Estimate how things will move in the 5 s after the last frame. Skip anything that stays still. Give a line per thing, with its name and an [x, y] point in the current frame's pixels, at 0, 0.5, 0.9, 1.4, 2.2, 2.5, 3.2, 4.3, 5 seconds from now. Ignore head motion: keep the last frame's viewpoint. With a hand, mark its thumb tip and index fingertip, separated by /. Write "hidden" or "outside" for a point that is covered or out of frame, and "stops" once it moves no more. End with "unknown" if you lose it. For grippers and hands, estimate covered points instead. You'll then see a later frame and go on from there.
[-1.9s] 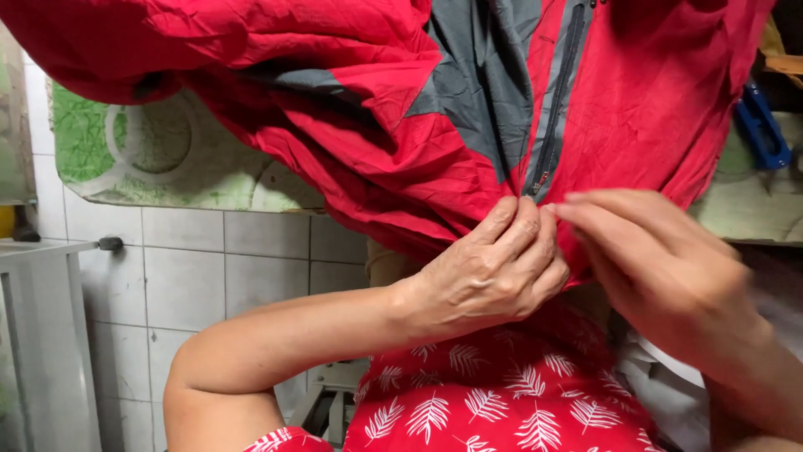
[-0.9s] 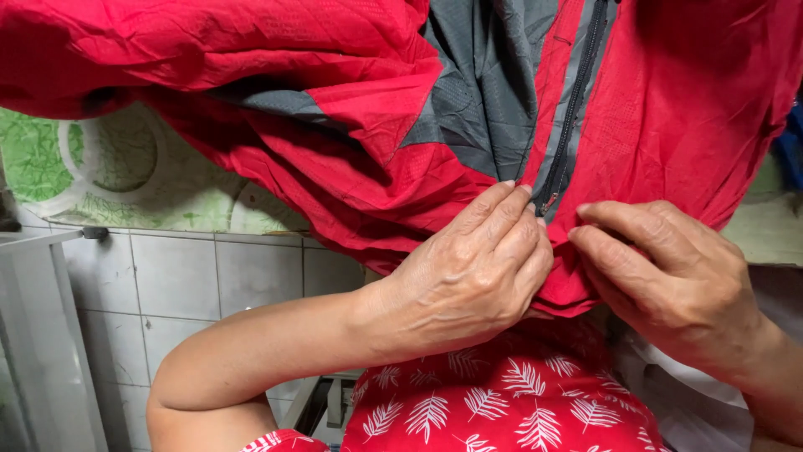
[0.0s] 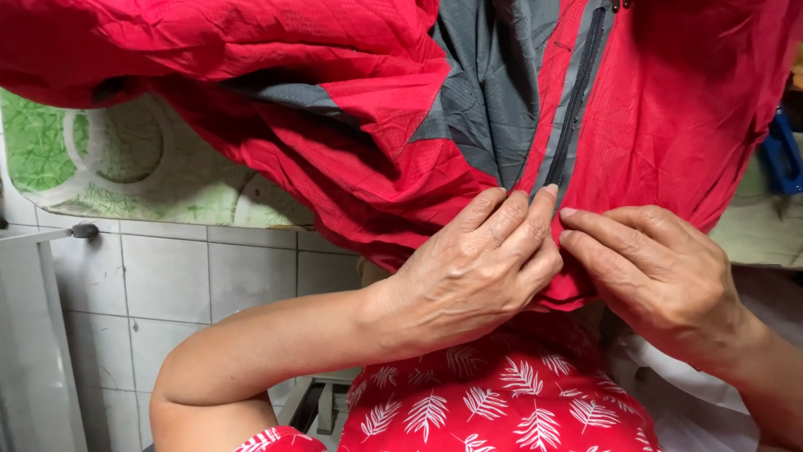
red and grey jacket: [462, 113] [462, 109] [457, 109] [455, 111] [442, 52] [447, 35] [453, 31] [447, 29] [448, 24]
left hand: [542, 255]/[548, 237] [577, 312]/[541, 230] [558, 313]/[550, 215] [548, 311]/[547, 219] [576, 152]/[614, 43] [589, 147]/[628, 29] [588, 153]/[634, 31] [587, 145]/[633, 22] [596, 135]/[640, 7]
right hand: [583, 258]/[573, 238] [575, 225]/[567, 204] [581, 206]/[563, 194] [574, 222]/[558, 195] [622, 211]/[588, 177] [625, 101]/[640, 39] [628, 99]/[650, 21] [631, 91]/[649, 7] [639, 79]/outside

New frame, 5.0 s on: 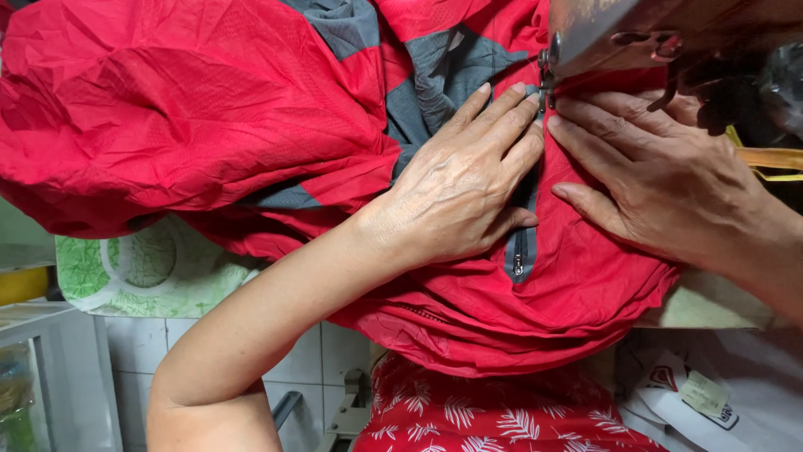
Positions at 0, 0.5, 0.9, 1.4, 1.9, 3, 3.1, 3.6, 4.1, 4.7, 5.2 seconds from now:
left hand: [535, 226]/[545, 131] [539, 220]/[542, 121] [542, 218]/[521, 187] [520, 219]/[525, 190] [518, 204]/[532, 182] [523, 205]/[538, 188] [526, 204]/[539, 188] [532, 195]/[539, 179] [524, 193]/[545, 168] [519, 192]/[538, 177] [522, 196]/[544, 178]
right hand: [557, 183]/[554, 120] [565, 179]/[555, 116] [589, 225]/[546, 198] [579, 226]/[543, 202] [580, 228]/[542, 201] [563, 197]/[552, 161] [563, 196]/[552, 159] [564, 186]/[553, 149] stops

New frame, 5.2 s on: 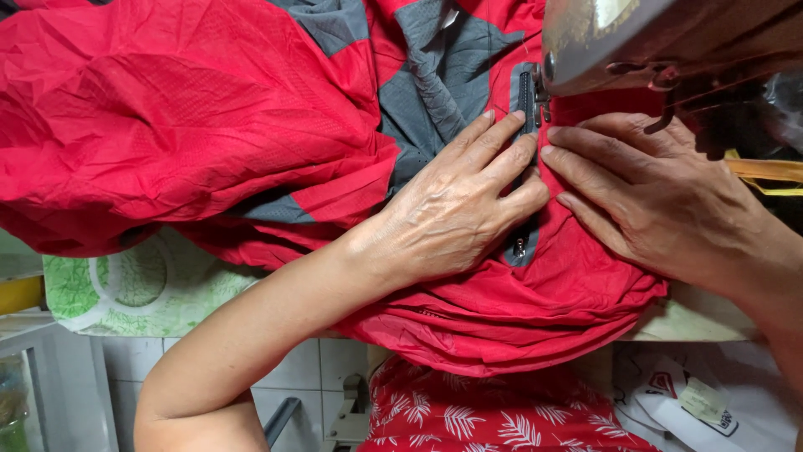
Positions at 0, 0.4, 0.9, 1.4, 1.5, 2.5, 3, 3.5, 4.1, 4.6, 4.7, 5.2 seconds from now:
left hand: [517, 200]/[538, 181] [531, 199]/[531, 181] [531, 198]/[529, 178] [484, 180]/[497, 172] [487, 179]/[502, 173] [526, 226]/[516, 229] [515, 227]/[506, 239] [515, 194]/[513, 213] [526, 260]/[491, 253] [520, 270]/[483, 255] [519, 269]/[482, 254] [523, 279]/[498, 248]
right hand: [563, 188]/[547, 150] [562, 194]/[548, 150] [570, 188]/[548, 144] [565, 186]/[542, 148] [563, 186]/[543, 148] [561, 257]/[533, 225] [574, 270]/[531, 255] [574, 278]/[532, 264] [578, 271]/[530, 247] [583, 194]/[535, 184] [580, 205]/[536, 204] [576, 212]/[544, 209]

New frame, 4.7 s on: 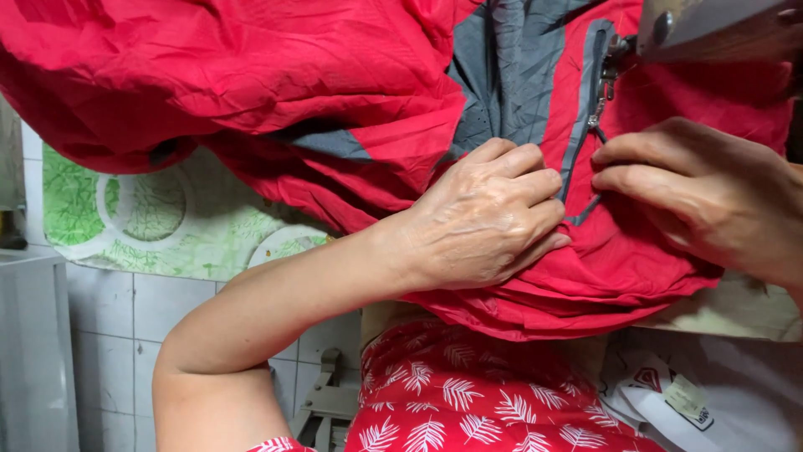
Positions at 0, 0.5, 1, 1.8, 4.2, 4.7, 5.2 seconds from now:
red and grey jacket: [459, 113] [463, 113] [463, 116] [468, 119] [449, 142] [450, 156] [455, 162]
left hand: [579, 234]/[537, 218] [581, 245]/[557, 213] [593, 263]/[575, 195] [601, 286]/[580, 200] [562, 367]/[559, 275] [559, 401]/[553, 301] [570, 382]/[554, 294]
right hand: [636, 183]/[592, 176] [636, 188]/[603, 181] [616, 177]/[624, 201] [642, 191]/[641, 172] unknown

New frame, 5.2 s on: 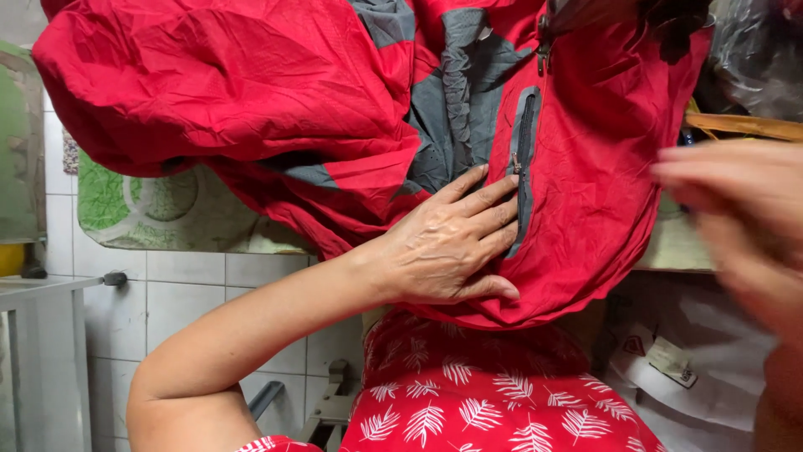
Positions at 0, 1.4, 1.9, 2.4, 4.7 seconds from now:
blue thread snips: hidden hidden [677, 160] [779, 222] hidden
left hand: [520, 297]/[506, 232] [513, 116]/[522, 113] [550, 132]/[536, 106] [545, 103]/[532, 96] [502, 179]/[523, 118]

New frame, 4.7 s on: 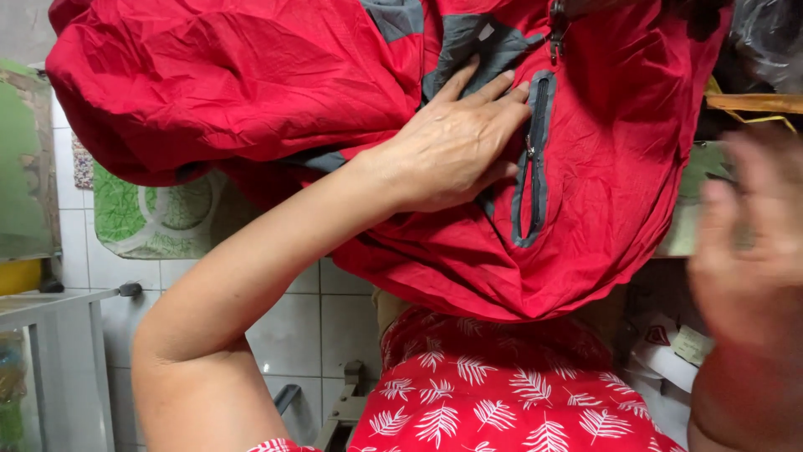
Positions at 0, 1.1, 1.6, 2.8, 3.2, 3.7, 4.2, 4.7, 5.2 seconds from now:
red and grey jacket: [417, 126] [431, 132] [433, 130] [430, 124] [419, 122] [408, 126] [406, 124] [399, 132] [405, 140]
left hand: [511, 174]/[530, 111] [529, 205]/[516, 215] [542, 198]/[527, 207] [531, 137]/[535, 118] [517, 163]/[531, 93] [518, 173]/[533, 79] [518, 98]/[511, 67] [502, 126]/[508, 17] [523, 133]/[505, 51]
right hand: [716, 182]/[730, 141] [575, 209]/[537, 195] [589, 209]/[545, 197] [588, 214]/[541, 191] [573, 148]/[550, 113] [553, 136]/[547, 92] [555, 144]/[550, 93] [513, 174]/[530, 112] [557, 161]/[545, 109]

